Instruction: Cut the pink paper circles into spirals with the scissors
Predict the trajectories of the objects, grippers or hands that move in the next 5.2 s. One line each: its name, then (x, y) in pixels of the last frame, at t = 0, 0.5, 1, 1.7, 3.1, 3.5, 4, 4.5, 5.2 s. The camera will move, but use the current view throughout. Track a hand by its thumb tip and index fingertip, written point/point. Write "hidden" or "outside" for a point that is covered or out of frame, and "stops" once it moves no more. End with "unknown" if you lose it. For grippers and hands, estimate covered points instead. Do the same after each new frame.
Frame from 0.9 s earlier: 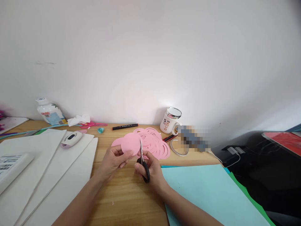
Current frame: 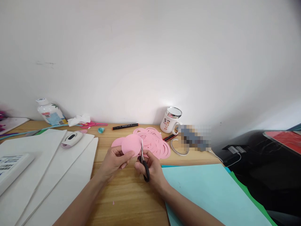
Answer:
right hand: (135, 163)/(139, 157) (135, 163)/(139, 158) (133, 169)/(138, 159) (132, 170)/(137, 157) (133, 165)/(138, 159) (132, 167)/(137, 160) (132, 170)/(137, 159) stops

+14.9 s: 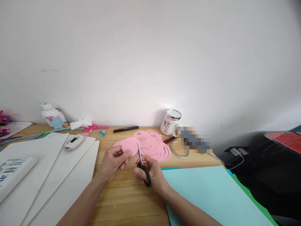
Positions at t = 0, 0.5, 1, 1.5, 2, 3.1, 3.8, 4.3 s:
left hand: (132, 152)/(127, 159) (136, 152)/(132, 165) (138, 155)/(132, 169) (136, 154)/(133, 166) (136, 154)/(132, 166) (136, 156)/(130, 168) (133, 153)/(129, 164) (131, 150)/(128, 163)
right hand: (133, 169)/(138, 166) (132, 172)/(136, 166) (131, 178)/(136, 164) (132, 176)/(136, 165) (132, 174)/(136, 166) (132, 179)/(136, 164) (133, 172)/(136, 165) (133, 170)/(137, 167)

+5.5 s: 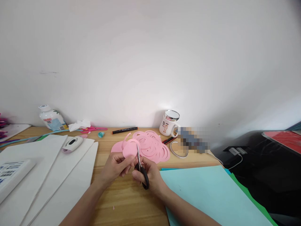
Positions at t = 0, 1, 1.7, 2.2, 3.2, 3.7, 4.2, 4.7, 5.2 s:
left hand: (134, 156)/(130, 170) (134, 156)/(127, 169) (133, 155)/(127, 167) (130, 153)/(126, 164) (133, 155)/(130, 166) (132, 153)/(125, 167) (127, 149)/(123, 163) (134, 154)/(127, 168) (133, 155)/(129, 167)
right hand: (131, 174)/(134, 167) (128, 181)/(133, 170) (130, 179)/(134, 167) (131, 176)/(135, 169) (130, 182)/(134, 166) (130, 180)/(134, 169) (129, 177)/(135, 171) (129, 181)/(134, 170) (131, 177)/(135, 166)

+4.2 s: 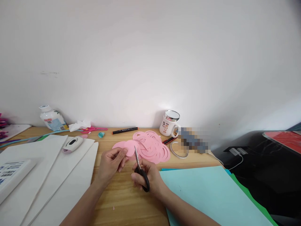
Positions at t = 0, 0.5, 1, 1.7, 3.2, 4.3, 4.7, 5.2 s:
left hand: (127, 149)/(123, 163) (134, 154)/(127, 168) (133, 155)/(129, 167) (127, 149)/(124, 162) (129, 150)/(125, 163) (134, 155)/(129, 168) (132, 153)/(125, 167) (129, 150)/(124, 164)

